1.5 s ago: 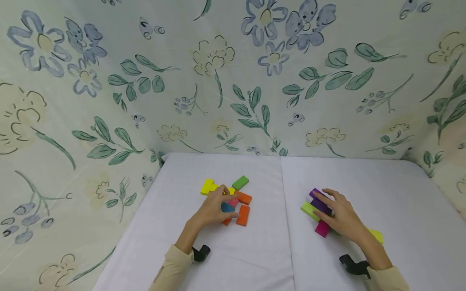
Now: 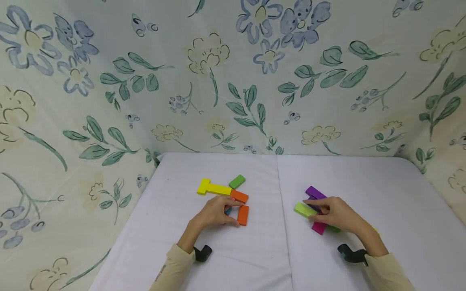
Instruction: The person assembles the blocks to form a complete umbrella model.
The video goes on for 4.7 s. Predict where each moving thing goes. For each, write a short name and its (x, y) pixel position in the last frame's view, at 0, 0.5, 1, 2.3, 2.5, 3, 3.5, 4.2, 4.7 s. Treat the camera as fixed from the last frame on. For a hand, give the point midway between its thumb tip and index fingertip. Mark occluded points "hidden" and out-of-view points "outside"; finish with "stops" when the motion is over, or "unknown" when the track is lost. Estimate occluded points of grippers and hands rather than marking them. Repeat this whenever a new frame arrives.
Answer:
orange rectangular block: (243, 215) (243, 215) (243, 214) (243, 215) (243, 215) (244, 214) (251, 203) (262, 197) (263, 198)
light green rectangular block: (305, 211) (305, 211) (304, 211) (301, 210) (301, 209) (299, 208) (294, 212) (267, 221) (264, 220)
left hand: (244, 216) (245, 216) (245, 216) (247, 216) (247, 216) (247, 216) (255, 205) (266, 198) (267, 199)
right hand: (311, 212) (309, 210) (307, 212) (304, 210) (304, 210) (302, 210) (298, 213) (270, 224) (267, 222)

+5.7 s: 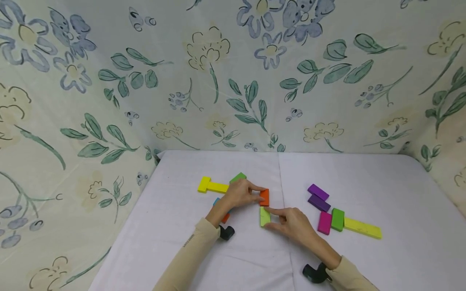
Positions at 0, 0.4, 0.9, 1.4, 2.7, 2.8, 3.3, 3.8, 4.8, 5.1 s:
magenta rectangular block: (325, 222) (325, 222) (325, 222) hidden (321, 224) (317, 223) (274, 238) (265, 238) stops
left hand: (269, 196) (269, 196) (268, 196) (268, 202) (267, 206) stops
right hand: (268, 218) (269, 216) (269, 216) (294, 209) (328, 227) (323, 227) (279, 239) (270, 239) stops

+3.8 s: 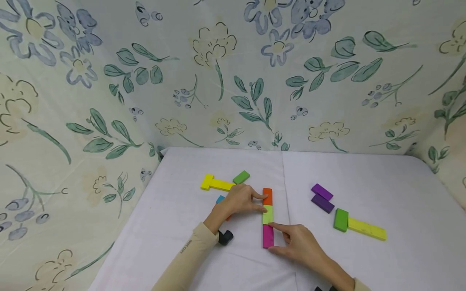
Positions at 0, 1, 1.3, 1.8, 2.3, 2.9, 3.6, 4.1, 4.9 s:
long pale yellow block: (367, 229) (367, 229) (367, 229) (367, 229) (367, 229) (367, 229) (367, 230) (367, 221) (338, 196)
left hand: (270, 204) (270, 206) (270, 207) (272, 213) (273, 215) (273, 215) stops
right hand: (273, 238) (271, 239) (273, 237) (300, 221) (340, 215) (379, 222) (372, 229) (376, 224) (345, 199)

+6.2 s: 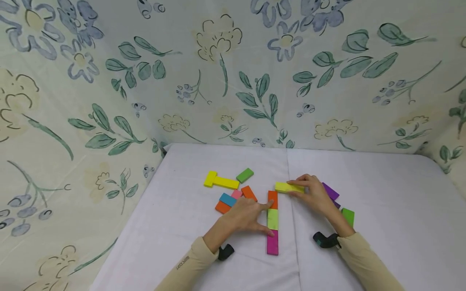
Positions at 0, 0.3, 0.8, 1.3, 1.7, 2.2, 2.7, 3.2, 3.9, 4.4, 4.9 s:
left hand: (277, 220) (278, 220) (277, 220) (277, 221) (277, 220) (277, 220) (277, 220) (263, 191) (229, 183) stops
right hand: (293, 189) (290, 189) (290, 190) (290, 190) (291, 183) (280, 191) stops

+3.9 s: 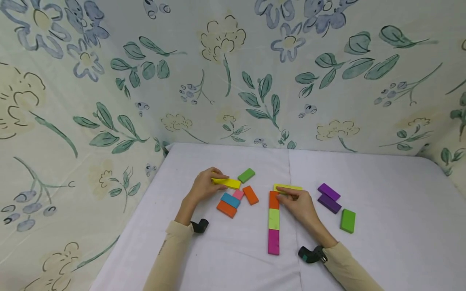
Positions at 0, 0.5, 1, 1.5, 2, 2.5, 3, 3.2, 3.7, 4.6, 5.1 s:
long bright yellow block: (227, 183) (227, 183) (228, 182) (231, 180) (251, 183) (260, 184) (261, 183) (261, 184) (260, 186) (265, 186) (264, 185)
left hand: (231, 182) (229, 183) (229, 181) (232, 180) (252, 183) (261, 183) (263, 182) (263, 184) (262, 186) (276, 193) (276, 195)

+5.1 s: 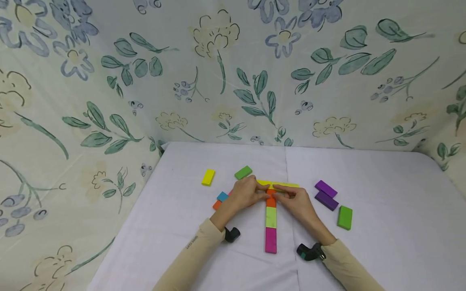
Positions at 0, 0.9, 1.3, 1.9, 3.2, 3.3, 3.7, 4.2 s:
dark purple rectangular block: (326, 200) (326, 200) (326, 201) (324, 203) (323, 205) (324, 205) (319, 200) (307, 183)
right hand: (278, 191) (337, 201) (336, 203) (330, 205) (326, 206) (327, 207) (323, 203) (312, 187)

